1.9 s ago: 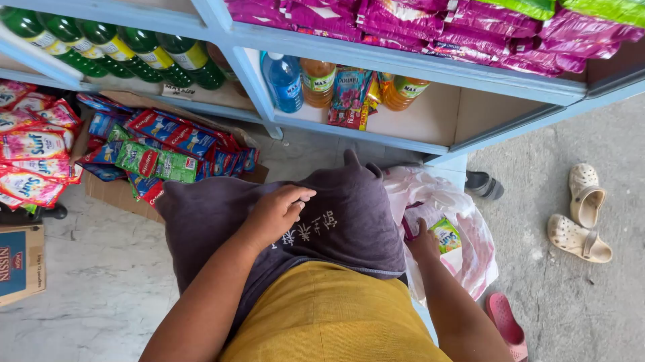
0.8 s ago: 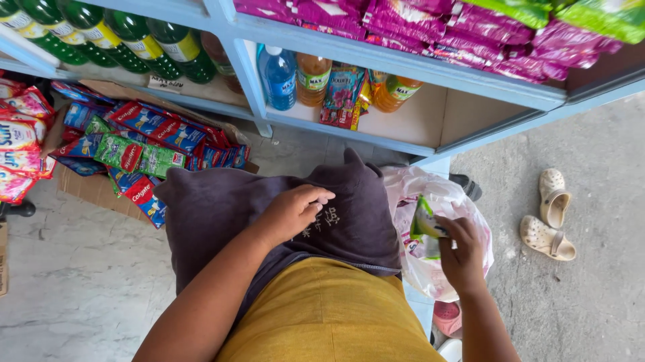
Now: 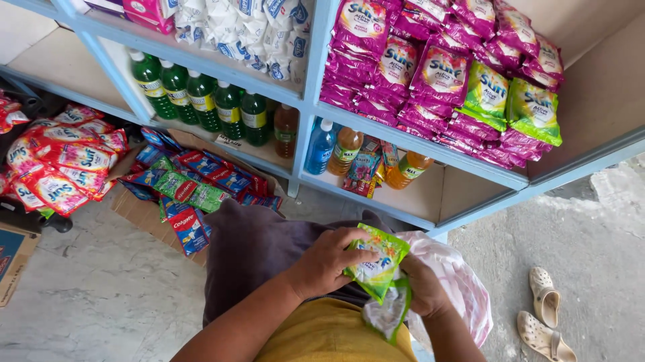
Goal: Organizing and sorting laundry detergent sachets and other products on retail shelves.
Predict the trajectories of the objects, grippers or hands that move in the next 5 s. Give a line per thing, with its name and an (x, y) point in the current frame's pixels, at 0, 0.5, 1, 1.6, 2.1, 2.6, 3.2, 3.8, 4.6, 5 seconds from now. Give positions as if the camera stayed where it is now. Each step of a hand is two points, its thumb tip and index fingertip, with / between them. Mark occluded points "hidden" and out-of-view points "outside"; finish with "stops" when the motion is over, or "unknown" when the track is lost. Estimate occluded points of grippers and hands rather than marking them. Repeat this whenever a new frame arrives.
green Surf sachet strip: (383, 277) (358, 253) (369, 246) (374, 251) (358, 245) (374, 254) (375, 252) (378, 262) (395, 255) (386, 257)
left hand: (356, 276)/(376, 255) (324, 221)/(322, 218) (316, 221)/(317, 217) (321, 225)/(320, 224) (340, 233)/(335, 231) (356, 246)/(348, 237) (371, 282)/(385, 259) (356, 268)/(358, 247) (375, 266)/(371, 230) (366, 264)/(375, 240)
right hand: (397, 252)/(378, 248) (408, 268)/(418, 247) (432, 267)/(430, 263) (436, 277)/(440, 268) (375, 263)/(388, 237) (395, 251)/(397, 245) (393, 254)/(391, 246) (395, 276)/(393, 259) (409, 255)/(401, 242) (398, 264)/(412, 245)

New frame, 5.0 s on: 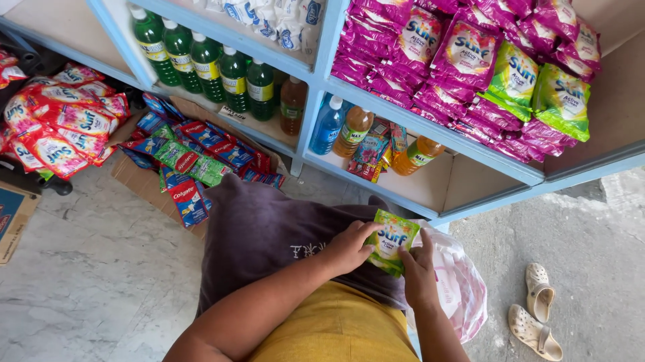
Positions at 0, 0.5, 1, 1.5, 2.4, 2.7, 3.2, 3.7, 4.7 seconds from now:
green Surf sachet strip: (392, 241) (391, 240) (391, 240) (396, 227) (557, 61) (539, 65) (529, 69) (518, 59) (518, 59)
purple Surf sachet strip: hidden hidden hidden hidden hidden hidden hidden (450, 246) (401, 287)
left hand: (370, 247)/(382, 224) (368, 256)/(381, 230) (368, 253)/(377, 230) (367, 237)/(380, 219) (491, 89)/(519, 61) (490, 84)/(515, 60) (479, 86)/(503, 64) (407, 126)/(438, 104) (322, 220)/(330, 216)
right hand: (402, 250)/(418, 232) (393, 264)/(399, 237) (390, 261)/(393, 238) (395, 246)/(397, 224) (533, 103)/(546, 72) (534, 101)/(538, 72) (521, 89)/(515, 67) (487, 167)/(485, 161) (383, 275)/(393, 269)

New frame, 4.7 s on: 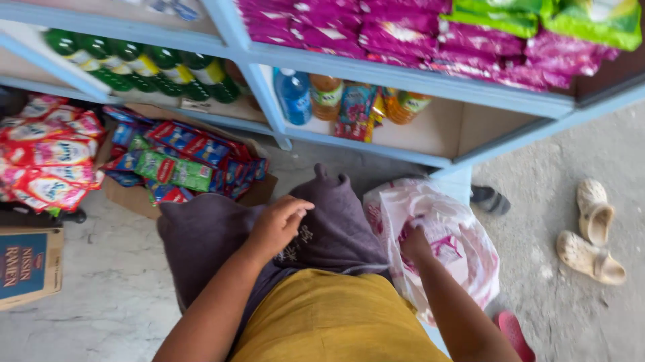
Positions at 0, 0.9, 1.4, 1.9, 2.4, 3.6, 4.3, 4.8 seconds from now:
purple Surf sachet strip: (423, 244) (429, 205) (355, 225) (288, 225) (283, 233) (282, 195) (288, 224) (325, 268)
left hand: (302, 213)/(310, 206) (315, 214)/(323, 209) (297, 221)/(300, 206) (253, 230)/(251, 208) (246, 237)/(245, 213) (268, 198)/(269, 180) (244, 191)/(250, 179) (303, 269)/(301, 256)
right hand: (400, 236)/(411, 228) (452, 211)/(451, 215) (387, 176)/(385, 174) (321, 213)/(311, 194) (316, 215)/(305, 202) (328, 224)/(321, 236) (312, 265)/(296, 243) (350, 213)/(312, 226)

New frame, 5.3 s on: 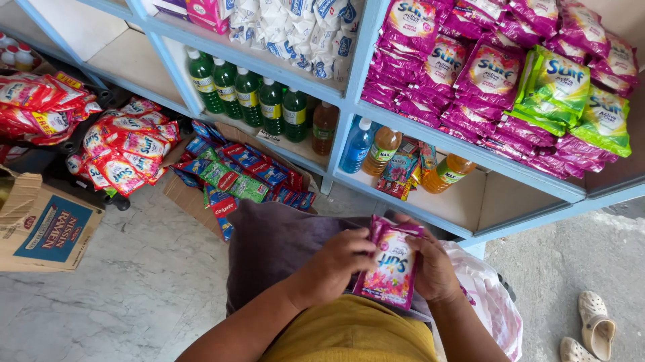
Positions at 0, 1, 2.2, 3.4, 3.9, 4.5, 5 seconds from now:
purple Surf sachet strip: (389, 263) (403, 251) (406, 240) (419, 204) (466, 69) (465, 25) (456, 34)
left hand: (355, 270)/(374, 268) (399, 233)/(397, 211) (397, 241)/(400, 227) (396, 224)/(408, 200) (427, 104)/(448, 66) (431, 63)/(453, 22) (419, 69)/(441, 37)
right hand: (406, 240)/(393, 221) (418, 233)/(422, 217) (393, 264)/(406, 240) (420, 230)/(424, 205) (454, 116)/(466, 80) (456, 69)/(468, 43) (452, 74)/(469, 47)

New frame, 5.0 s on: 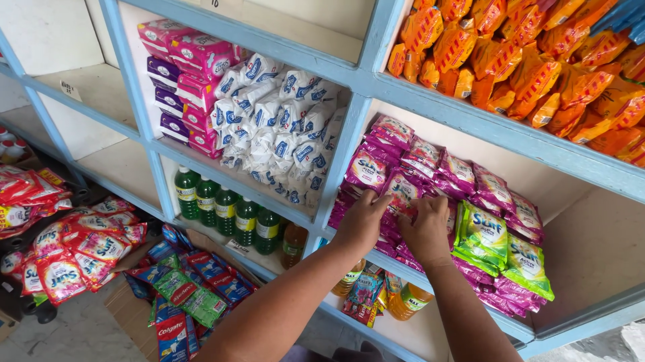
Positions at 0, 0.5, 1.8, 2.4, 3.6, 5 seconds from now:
purple Surf sachet strip: (401, 193) (399, 195) hidden hidden hidden (400, 211)
left hand: (374, 215)/(390, 195) (373, 218)/(386, 198) (310, 338)/(317, 332) outside/(314, 356) outside/(331, 358) outside
right hand: (402, 220)/(412, 203) (389, 217)/(395, 196) outside outside outside outside

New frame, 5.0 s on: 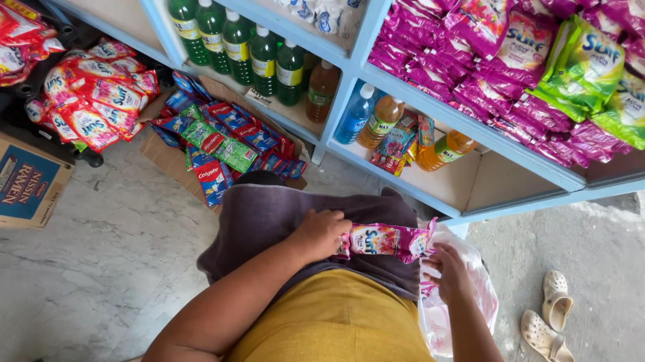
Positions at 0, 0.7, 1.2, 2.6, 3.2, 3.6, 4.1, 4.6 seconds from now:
purple Surf sachet strip: (385, 240) (436, 237) (440, 257) (436, 256) (422, 242) (415, 240) (386, 235) (381, 232)
left hand: (339, 240)/(345, 232) (356, 233)/(359, 233) (352, 243)/(357, 229) (368, 244)/(371, 226) (364, 223)/(371, 200) (350, 220)/(355, 201) (346, 223)/(350, 205) (341, 219)/(344, 200)
right hand: (439, 252)/(435, 246) (525, 248)/(526, 244) (544, 271)/(538, 267) (515, 273)/(507, 258) (501, 259)/(492, 244) (499, 251)/(488, 235) (398, 253)/(403, 224) (370, 259)/(390, 227)

